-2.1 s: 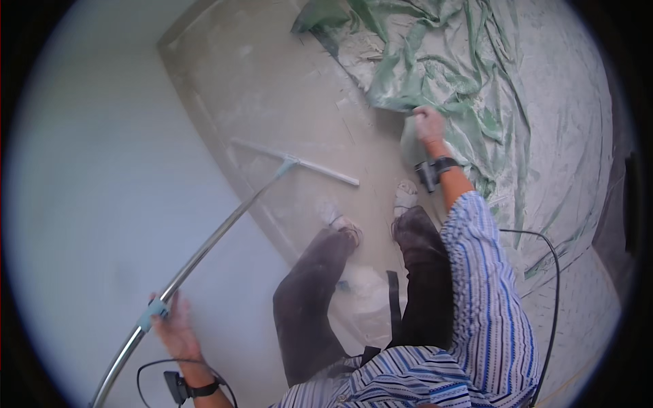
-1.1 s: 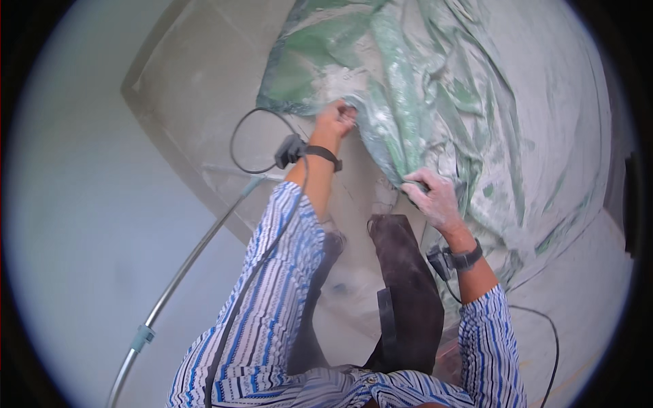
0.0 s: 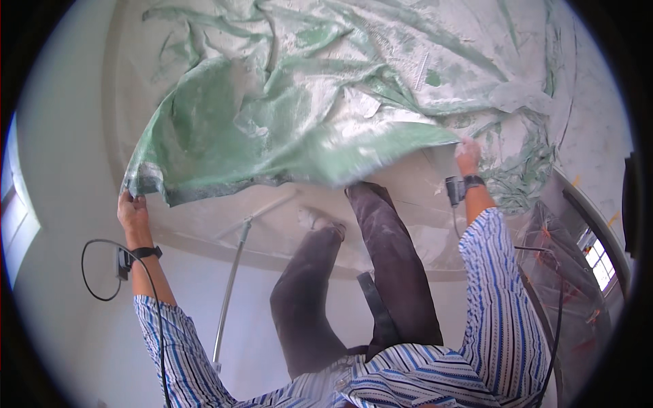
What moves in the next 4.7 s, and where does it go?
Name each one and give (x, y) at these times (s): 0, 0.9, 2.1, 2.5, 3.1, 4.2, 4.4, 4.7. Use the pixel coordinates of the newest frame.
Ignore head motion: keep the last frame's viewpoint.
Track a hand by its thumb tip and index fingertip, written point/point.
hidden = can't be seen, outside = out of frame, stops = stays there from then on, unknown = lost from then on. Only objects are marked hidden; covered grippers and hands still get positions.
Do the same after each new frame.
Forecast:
dusty green plastic tarp: (316, 97) (352, 218) (338, 247) (398, 225) (415, 205) (512, 157) (498, 156) (486, 158)
left hand: (127, 191)/(128, 186) (62, 211)/(62, 208) (116, 238)/(107, 231) (163, 205)/(162, 201) (342, 220)/(341, 219) (479, 202)/(475, 208) (465, 203)/(460, 208) (437, 217)/(427, 213)
right hand: (458, 144)/(460, 140) (559, 194)/(561, 188) (517, 182)/(521, 175) (516, 197)/(517, 193) (467, 207)/(468, 206) (484, 221)/(483, 218) (467, 222)/(465, 221) (432, 231)/(431, 230)

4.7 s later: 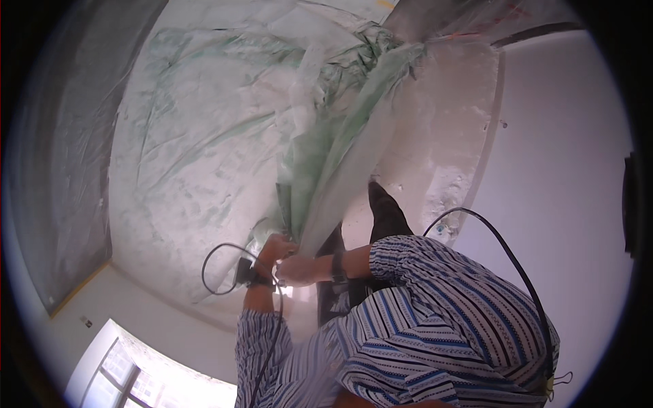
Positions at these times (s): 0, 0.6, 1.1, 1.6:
dusty green plastic tarp: (306, 133) (274, 123) (320, 102) (330, 102)
left hand: (297, 248)/(291, 246) (238, 243)/(240, 248) (274, 198)/(272, 206) (277, 186)/(278, 189)
right hand: (286, 278)/(287, 276) (342, 130)/(338, 127) (368, 104)/(368, 104) (372, 97)/(369, 90)

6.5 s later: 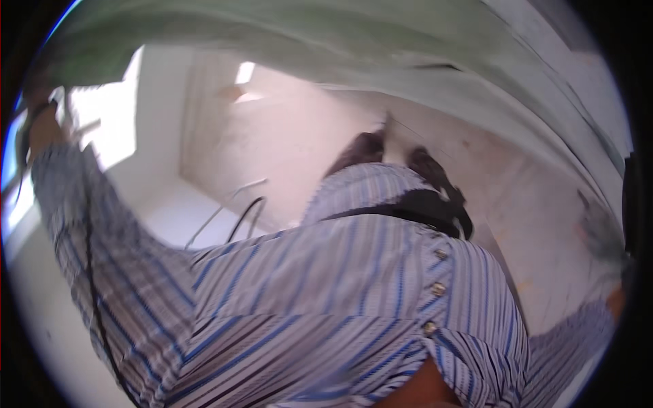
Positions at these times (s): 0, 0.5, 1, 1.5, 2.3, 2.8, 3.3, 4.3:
dusty green plastic tarp: hidden (427, 37) (513, 43) (434, 49) (441, 43) outside outside (502, 118)
long floor squeegee with blue grip: (194, 240) (194, 240) (194, 240) (194, 240) (194, 240) (194, 240) (194, 240) (275, 64)

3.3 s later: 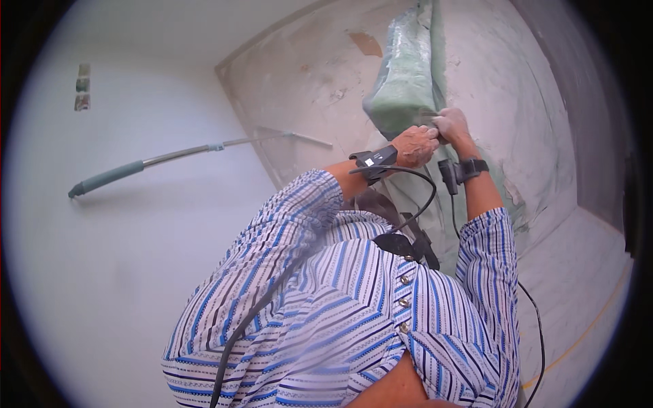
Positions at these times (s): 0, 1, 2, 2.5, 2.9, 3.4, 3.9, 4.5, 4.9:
dusty green plastic tarp: (423, 92) (455, 187) (488, 250) stops
long floor squeegee with blue grip: (214, 148) (332, 114) (515, 202) (533, 207) (540, 222) (530, 227) (549, 232) (582, 207) (592, 184)
left hand: (425, 156)/(431, 145) (243, 80)/(240, 71) (543, 241)/(553, 221) (512, 209)/(525, 209) (537, 196)/(551, 193) (522, 219)/(533, 219) (542, 237)/(549, 232) (599, 186)/(603, 184) (599, 145)/(598, 145)
right hand: (434, 116)/(441, 123) (455, 227)/(453, 225) (443, 172)/(446, 172) (492, 178)/(494, 176) (503, 181)/(505, 182) (488, 186)/(490, 186) (499, 190)/(502, 191) (550, 173)/(549, 173) (549, 158)/(550, 156)

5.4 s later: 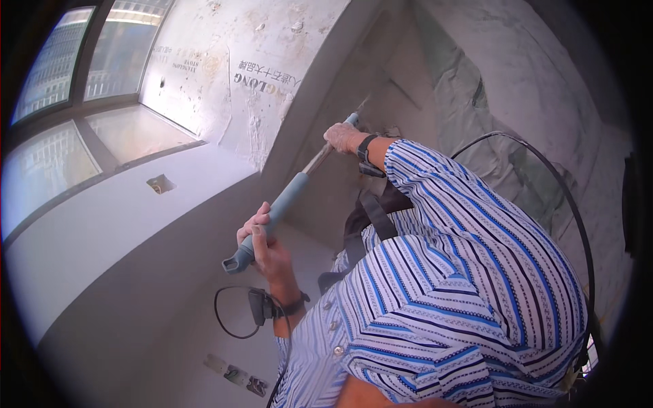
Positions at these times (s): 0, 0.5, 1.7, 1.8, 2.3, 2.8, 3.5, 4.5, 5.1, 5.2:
long floor squeegee with blue grip: (351, 120) (335, 184) (344, 134) (344, 135) (317, 165) (307, 130) (306, 134) (301, 72) (314, 111) (319, 117)
left hand: (256, 228)/(257, 226) (258, 321)/(257, 316) (253, 257)/(254, 254) (255, 257)/(256, 254) (234, 298)/(236, 292) (221, 248)/(219, 242) (206, 277)/(207, 271) (253, 233)/(243, 226) (271, 256)/(262, 248) (272, 260)/(263, 251)
right hand: (336, 146)/(333, 143) (328, 213)/(325, 211) (332, 164)/(330, 163) (332, 164)/(330, 163) (306, 192)/(304, 192) (314, 149)/(312, 147) (300, 167)/(299, 166) (305, 108)/(301, 108) (316, 144)/(314, 141) (317, 150)/(315, 147)

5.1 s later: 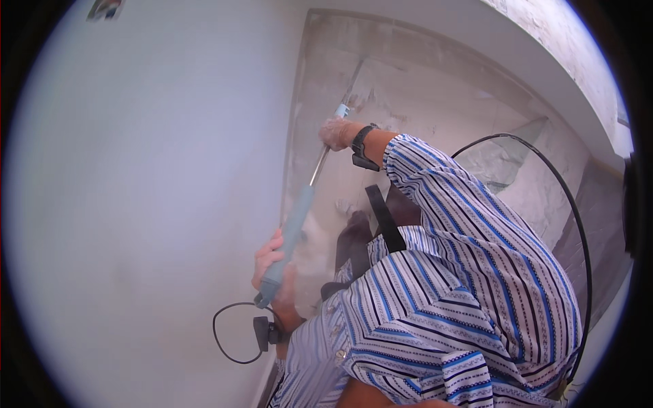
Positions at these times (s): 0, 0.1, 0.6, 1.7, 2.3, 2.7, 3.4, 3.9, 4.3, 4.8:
long floor squeegee with blue grip: (342, 111) (346, 118) (320, 170) (331, 85) (366, 51) (346, 60) (314, 86) (315, 160) (344, 125) (357, 154)
left hand: (291, 262)/(282, 252) (291, 265)/(283, 255) (260, 315)/(250, 309) (270, 287)/(257, 277) (262, 154)/(249, 136) (218, 169)/(206, 157) (220, 232)/(212, 226) (233, 309)/(225, 304) (269, 243)/(262, 238) (286, 284)/(277, 273)
right hand: (334, 144)/(332, 141) (334, 149)/(332, 146) (310, 197)/(309, 195) (334, 117)/(329, 116) (379, 59)/(376, 58) (343, 76)/(343, 77) (303, 118)/(299, 117) (307, 199)/(307, 198) (339, 158)/(339, 158) (341, 181)/(339, 181)

